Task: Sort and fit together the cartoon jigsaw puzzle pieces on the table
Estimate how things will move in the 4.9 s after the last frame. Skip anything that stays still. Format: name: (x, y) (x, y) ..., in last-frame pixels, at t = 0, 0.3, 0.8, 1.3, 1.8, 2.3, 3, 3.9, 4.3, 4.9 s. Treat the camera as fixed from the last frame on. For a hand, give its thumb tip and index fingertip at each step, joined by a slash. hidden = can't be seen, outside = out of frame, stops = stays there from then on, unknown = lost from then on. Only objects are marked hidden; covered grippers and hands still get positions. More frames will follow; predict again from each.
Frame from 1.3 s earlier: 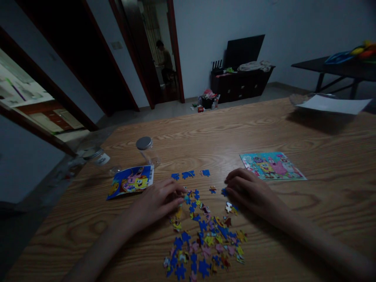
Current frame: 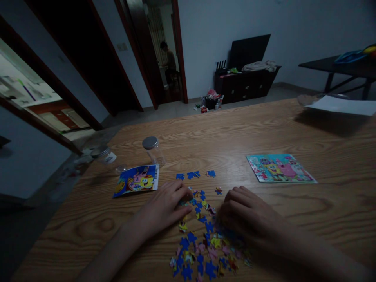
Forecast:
blue puzzle piece: (199, 208) (194, 212) (187, 219) (193, 210) (194, 203) (191, 191) (185, 175) (186, 175) (189, 175) (186, 175)
left hand: (189, 208)/(190, 202) (186, 213)/(186, 212) (183, 219)/(183, 215) (190, 215)/(189, 212) (192, 209)/(191, 204) (190, 188)/(192, 189) (184, 172)/(185, 172) (184, 173)/(186, 173) (187, 178)/(189, 173) (183, 177)/(189, 172)
right hand: (226, 215)/(223, 219) (200, 209)/(199, 208) (202, 216)/(200, 215) (198, 211)/(197, 209) (197, 206)/(197, 205) (203, 194)/(193, 194) (193, 178)/(186, 174) (196, 175)/(194, 173) stops

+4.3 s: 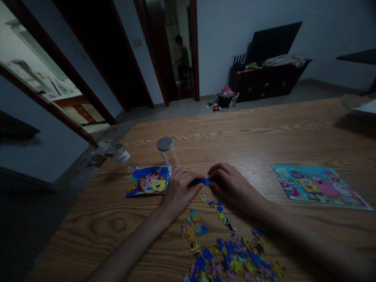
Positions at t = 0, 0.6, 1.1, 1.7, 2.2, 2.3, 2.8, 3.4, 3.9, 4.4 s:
blue puzzle piece: (205, 182) (201, 181) hidden hidden (205, 188) (206, 188) (202, 188) (209, 191) (210, 189) (225, 184)
left hand: (202, 184)/(205, 178) (197, 182)/(205, 178) (200, 183)/(201, 182) (200, 183)/(202, 180) (202, 184)/(206, 184) (203, 184)/(206, 184) (200, 182)/(205, 181) (207, 188)/(210, 186) (207, 182)/(212, 182) (221, 179)/(226, 179)
right hand: (213, 182)/(210, 180) (214, 183)/(210, 181) (221, 165)/(215, 170) (223, 184)/(220, 182) (223, 184)/(217, 184) (225, 185)/(219, 185) (224, 185)/(217, 185) (225, 186)/(216, 183) (230, 186)/(223, 178) (233, 187)/(228, 182)

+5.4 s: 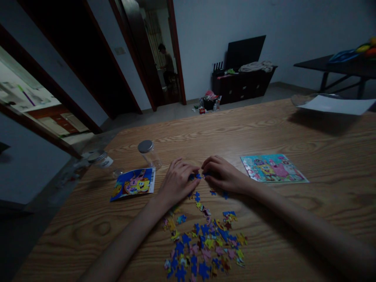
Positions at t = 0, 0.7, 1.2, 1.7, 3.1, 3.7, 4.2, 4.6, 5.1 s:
blue puzzle piece: (197, 176) (188, 218) (190, 204) stops
left hand: (199, 180)/(200, 172) (186, 217)/(193, 209) (174, 215)/(182, 215) (176, 223)/(186, 225) (164, 211)/(174, 213) stops
right hand: (207, 177)/(204, 175) (216, 190)/(208, 190) (232, 220)/(223, 217) (236, 210)/(228, 207) (240, 245)/(237, 246) (240, 242)/(238, 247) (242, 244)/(238, 247) stops

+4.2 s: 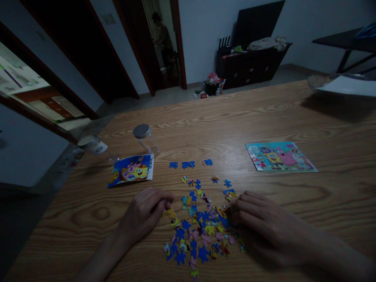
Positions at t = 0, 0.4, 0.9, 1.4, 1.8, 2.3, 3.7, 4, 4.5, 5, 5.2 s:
blue puzzle piece: (180, 234) (180, 234) (180, 234) (180, 234) (180, 234) (180, 234) (180, 234) (180, 234) (180, 232) (178, 232) (177, 217)
left hand: (164, 199)/(173, 200) (164, 198)/(173, 200) (163, 199)/(173, 200) (164, 199)/(173, 200) (159, 195)/(171, 190) (161, 196)/(173, 193) (162, 197)/(173, 195) (162, 197)/(173, 195) (177, 230)/(179, 222) (181, 235)/(178, 232) (177, 216)/(176, 216)

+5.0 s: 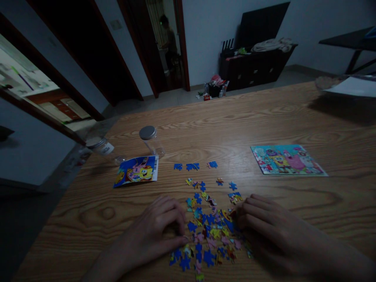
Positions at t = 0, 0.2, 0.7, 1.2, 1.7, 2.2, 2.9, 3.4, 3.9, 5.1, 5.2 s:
blue puzzle piece: (183, 234) (183, 219) (182, 167) (180, 165) (177, 168) (177, 168) (178, 168) (178, 168) (180, 166) (184, 167) (184, 167)
left hand: (186, 238)/(183, 234) (182, 219)/(181, 218) (181, 165)/(183, 165) (179, 163)/(182, 161) (176, 172)/(179, 164) (179, 172)/(179, 166) (177, 171)/(180, 167) (177, 170)/(179, 168) (177, 172)/(182, 169) (180, 176)/(184, 170) (180, 177)/(184, 170)
right hand: (250, 235)/(239, 234) (247, 229)/(240, 233) (200, 179)/(195, 179) (185, 168)/(182, 165) (185, 168)/(184, 167) (185, 168)/(184, 166) (186, 175)/(181, 173) (186, 178)/(181, 175) (188, 173)/(180, 170) (191, 166)/(186, 167) (191, 166)/(186, 167)

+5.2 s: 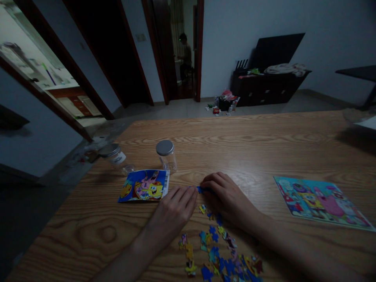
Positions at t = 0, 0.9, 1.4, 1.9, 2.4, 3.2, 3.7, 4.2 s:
right hand: (207, 190)/(201, 191) (202, 196)/(203, 202) (205, 196)/(202, 201) (205, 196)/(202, 200) (213, 184)/(208, 193) (210, 192)/(206, 199) (233, 169)/(223, 187) (265, 156)/(261, 177)

